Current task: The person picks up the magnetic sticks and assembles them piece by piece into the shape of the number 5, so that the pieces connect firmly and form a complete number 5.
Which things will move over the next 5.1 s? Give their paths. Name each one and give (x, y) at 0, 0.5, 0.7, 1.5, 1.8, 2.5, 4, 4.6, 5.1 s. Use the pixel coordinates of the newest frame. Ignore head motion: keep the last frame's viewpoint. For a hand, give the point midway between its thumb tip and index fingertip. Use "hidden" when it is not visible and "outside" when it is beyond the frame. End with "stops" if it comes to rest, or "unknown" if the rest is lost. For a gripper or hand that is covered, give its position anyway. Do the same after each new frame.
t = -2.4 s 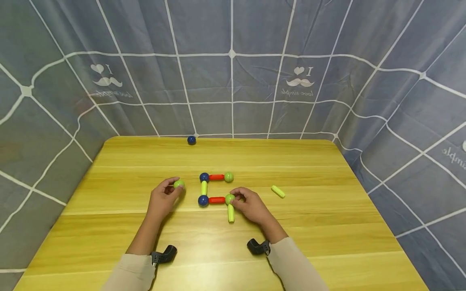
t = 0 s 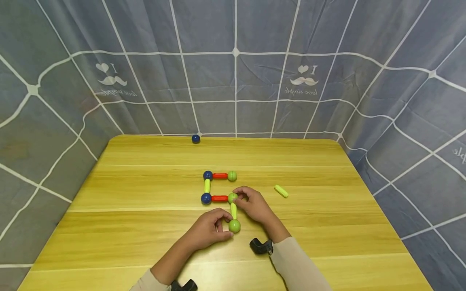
left hand: (231, 229) (231, 229) (232, 229) (235, 228) (236, 227) (235, 227) (234, 228) (234, 228) (208, 202)

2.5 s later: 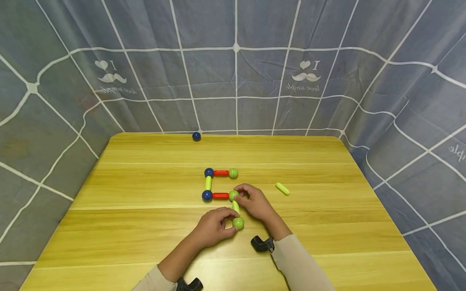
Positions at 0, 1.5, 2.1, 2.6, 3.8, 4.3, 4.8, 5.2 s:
lime green magnetic stick: (282, 188) (282, 188) (282, 188) (282, 188) (283, 188) (278, 187) (255, 195) (240, 203)
left hand: (236, 225) (235, 225) (236, 225) (209, 200) (205, 194) stops
right hand: (231, 195) (231, 195) (231, 195) (239, 189) (283, 189) (276, 189) (253, 198) (238, 206)

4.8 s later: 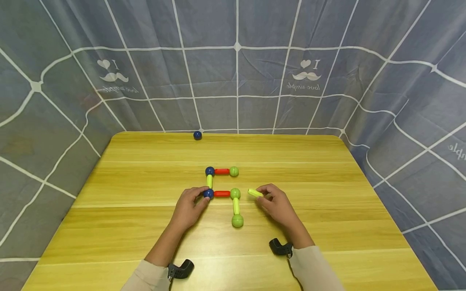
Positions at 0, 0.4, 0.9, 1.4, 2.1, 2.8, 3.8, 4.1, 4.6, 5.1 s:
lime green magnetic stick: (256, 193) (241, 201) (226, 216) (224, 219) stops
right hand: (254, 196) (239, 204) (224, 218) (222, 222) (231, 221) stops

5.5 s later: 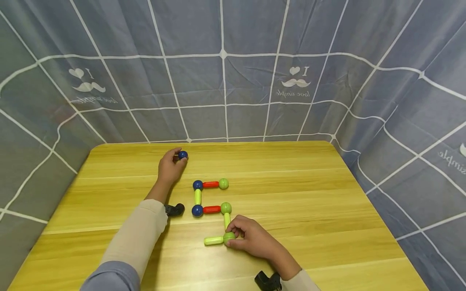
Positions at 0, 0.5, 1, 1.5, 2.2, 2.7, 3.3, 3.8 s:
blue magnetic ball: (183, 155) (178, 165) (175, 181) (177, 190) (178, 206) (190, 228) (193, 241) (193, 243)
left hand: (180, 154) (177, 163) (176, 179) (177, 188) (180, 204) (193, 227) (194, 240) (195, 242)

